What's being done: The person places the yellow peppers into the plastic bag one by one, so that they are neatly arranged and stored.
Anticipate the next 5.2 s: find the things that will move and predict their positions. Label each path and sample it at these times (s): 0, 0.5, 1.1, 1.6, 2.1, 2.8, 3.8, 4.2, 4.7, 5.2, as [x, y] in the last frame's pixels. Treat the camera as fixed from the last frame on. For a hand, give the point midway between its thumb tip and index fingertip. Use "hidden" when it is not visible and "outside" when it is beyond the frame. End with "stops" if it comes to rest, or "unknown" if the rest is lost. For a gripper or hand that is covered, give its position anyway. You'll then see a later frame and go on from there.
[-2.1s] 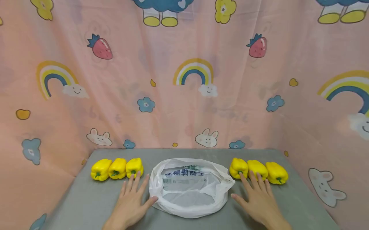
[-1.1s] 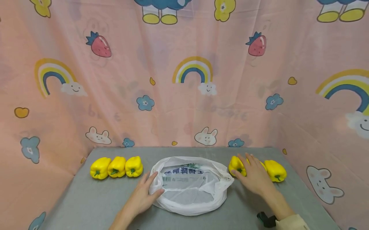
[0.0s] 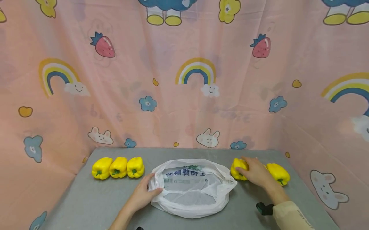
yellow bell pepper: [240, 169] [237, 168] [234, 168] [233, 168] [236, 160] [221, 157] [191, 162] [181, 167] [174, 172] [171, 174]
right hand: [243, 162] [237, 163] [235, 163] [234, 163] [237, 155] [224, 152] [194, 157] [184, 162] [177, 166] [174, 168]

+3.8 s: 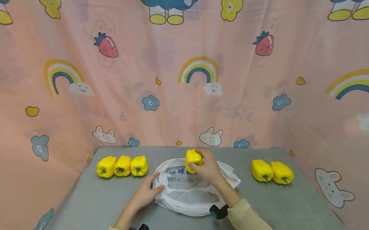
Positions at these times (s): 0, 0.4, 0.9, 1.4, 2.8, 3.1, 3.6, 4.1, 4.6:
yellow bell pepper: [194, 161] [184, 166] [177, 171] [174, 173] stops
right hand: [197, 156] [187, 161] [180, 165] [177, 167] [194, 161] [204, 160] [221, 158] [238, 158] [255, 158]

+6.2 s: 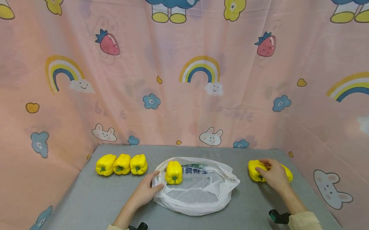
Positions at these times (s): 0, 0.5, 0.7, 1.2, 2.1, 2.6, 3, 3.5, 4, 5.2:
yellow bell pepper: [258, 171] [255, 170] [254, 170] [253, 170] [241, 163] [232, 157] [221, 156] [206, 157] [195, 164] [191, 171]
right hand: [262, 164] [258, 164] [256, 164] [255, 165] [244, 157] [235, 153] [225, 152] [210, 154] [199, 159] [195, 166]

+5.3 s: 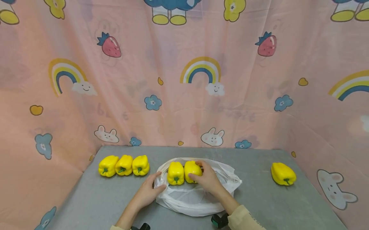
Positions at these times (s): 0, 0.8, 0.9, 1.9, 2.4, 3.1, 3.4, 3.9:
right hand: [197, 167] [210, 164] [213, 164] [250, 158] [271, 157] [290, 160] [291, 164] [286, 166]

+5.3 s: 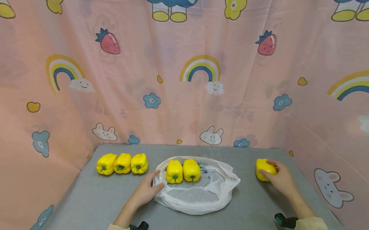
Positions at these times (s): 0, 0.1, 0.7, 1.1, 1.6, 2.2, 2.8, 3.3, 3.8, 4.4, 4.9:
yellow bell pepper: [266, 170] [263, 169] [253, 165] [245, 160] [236, 156] [225, 156] [214, 162] [211, 167] [210, 170] stops
right hand: [267, 164] [265, 163] [255, 159] [249, 155] [240, 151] [230, 151] [218, 158] [214, 162] [213, 165] [213, 165] [219, 166]

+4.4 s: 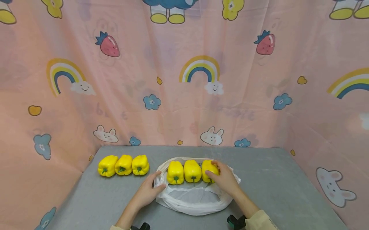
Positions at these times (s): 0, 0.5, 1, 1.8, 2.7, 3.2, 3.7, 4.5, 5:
right hand: [214, 166] [220, 166] [231, 166] [231, 175] stops

